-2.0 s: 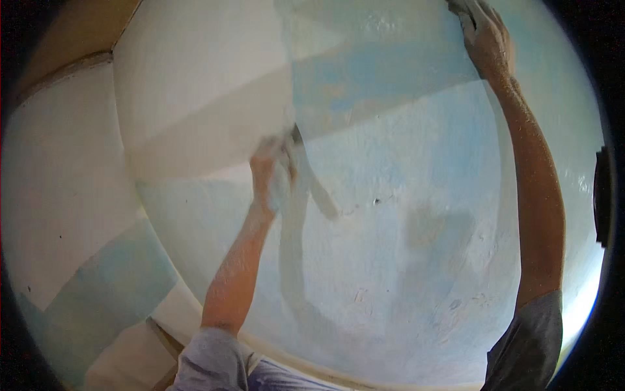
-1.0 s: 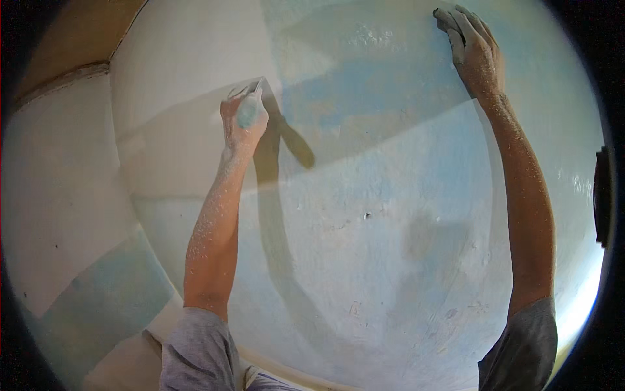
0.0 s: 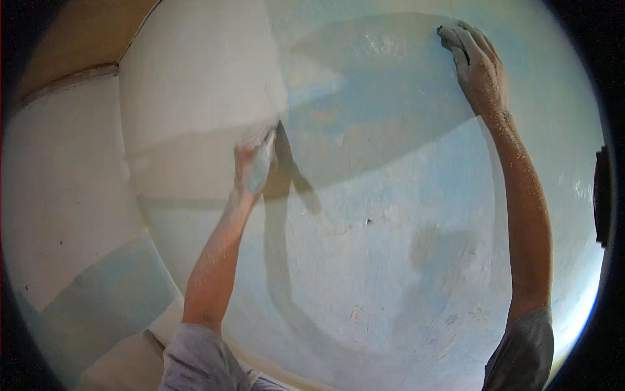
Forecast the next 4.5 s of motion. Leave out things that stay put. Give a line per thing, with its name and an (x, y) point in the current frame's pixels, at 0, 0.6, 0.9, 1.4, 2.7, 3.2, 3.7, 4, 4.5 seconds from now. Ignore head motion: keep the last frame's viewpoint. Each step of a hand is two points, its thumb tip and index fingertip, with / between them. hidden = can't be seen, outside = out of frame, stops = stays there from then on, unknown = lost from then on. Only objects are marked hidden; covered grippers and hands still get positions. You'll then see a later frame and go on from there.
scraper with grey and red handle: (263, 156) (238, 72) (256, 88) (267, 169) (314, 254) (329, 264) (389, 256) (372, 243) (347, 108)
small folded dark sandpaper: (444, 36) (444, 37) (445, 37) (449, 37) hidden hidden hidden hidden (300, 196)
left hand: (260, 133)/(262, 128) (242, 81)/(245, 80) (261, 83)/(260, 83) (291, 157)/(286, 151) (359, 250)/(359, 248) (364, 276)/(362, 275) (377, 257)/(370, 242) (337, 213)/(336, 193) (314, 205)/(288, 176)

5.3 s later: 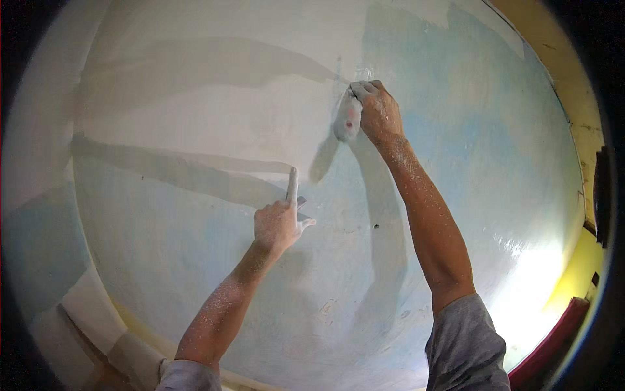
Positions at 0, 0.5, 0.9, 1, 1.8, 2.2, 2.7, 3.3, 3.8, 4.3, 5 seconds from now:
scraper with grey and red handle: (350, 112) (339, 129) (336, 113) (340, 149) (348, 139) (351, 127) (339, 91) (336, 119) (337, 73) (332, 61) (346, 54)
small folded dark sandpaper: (300, 202) (309, 209) (307, 180) (303, 193) (280, 212) (247, 228) (255, 238) (256, 237) (254, 239) (246, 249) (248, 252)
left hand: (309, 223)/(289, 173) (308, 224)/(303, 174) (303, 199)/(308, 166) (300, 197)/(303, 167) (279, 216)/(277, 189) (248, 231)/(243, 206) (257, 242)/(252, 224) (259, 241)/(253, 221) (258, 242)/(251, 224) (249, 251)/(241, 233) (250, 255)/(243, 239)
right hand: (360, 108)/(353, 94) (355, 117)/(345, 98) (353, 108)/(346, 96) (348, 126)/(342, 116) (358, 117)/(354, 106) (360, 104)/(357, 92) (358, 86)/(349, 73) (352, 101)/(342, 89) (356, 73)/(349, 66) (354, 66)/(343, 54) (360, 56)/(348, 45)

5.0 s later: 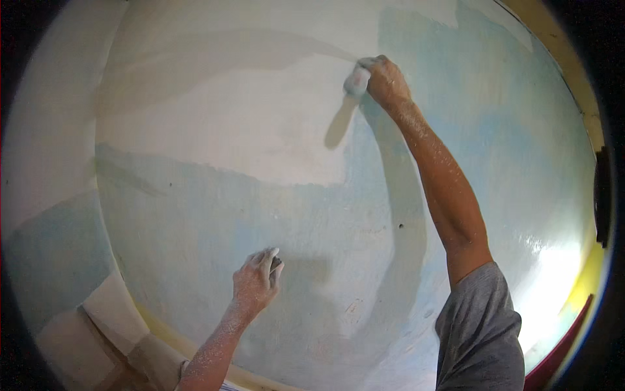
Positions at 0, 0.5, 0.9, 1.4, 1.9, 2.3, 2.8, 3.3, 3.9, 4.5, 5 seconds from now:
scraper with grey and red handle: (358, 78) (371, 119) (367, 146) (356, 151) (383, 118) (385, 74) (376, 168) (369, 209) (333, 365) (337, 380) (323, 352)
small folded dark sandpaper: (275, 264) (267, 268) (272, 269) (300, 272) (318, 280) (333, 289) (308, 296) (311, 295) hidden hidden (394, 359)
left hand: (277, 266)/(271, 252) (272, 268)/(266, 255) (281, 269)/(274, 255) (307, 273)/(301, 258) (320, 282)/(312, 269) (335, 291)/(327, 276) (313, 295)/(304, 281) (317, 297)/(309, 284) (341, 370)/(319, 338) (353, 376)/(355, 361) (344, 340)/(343, 335)
right hand: (372, 80)/(360, 69) (379, 106)/(367, 92) (379, 123)/(366, 108) (367, 134)/(358, 119) (393, 126)/(387, 107) (401, 90)/(395, 74) (382, 157)/(381, 141) (374, 196)/(375, 174) (343, 368)/(344, 365) (365, 378)/(354, 381) (400, 350)/(393, 359)

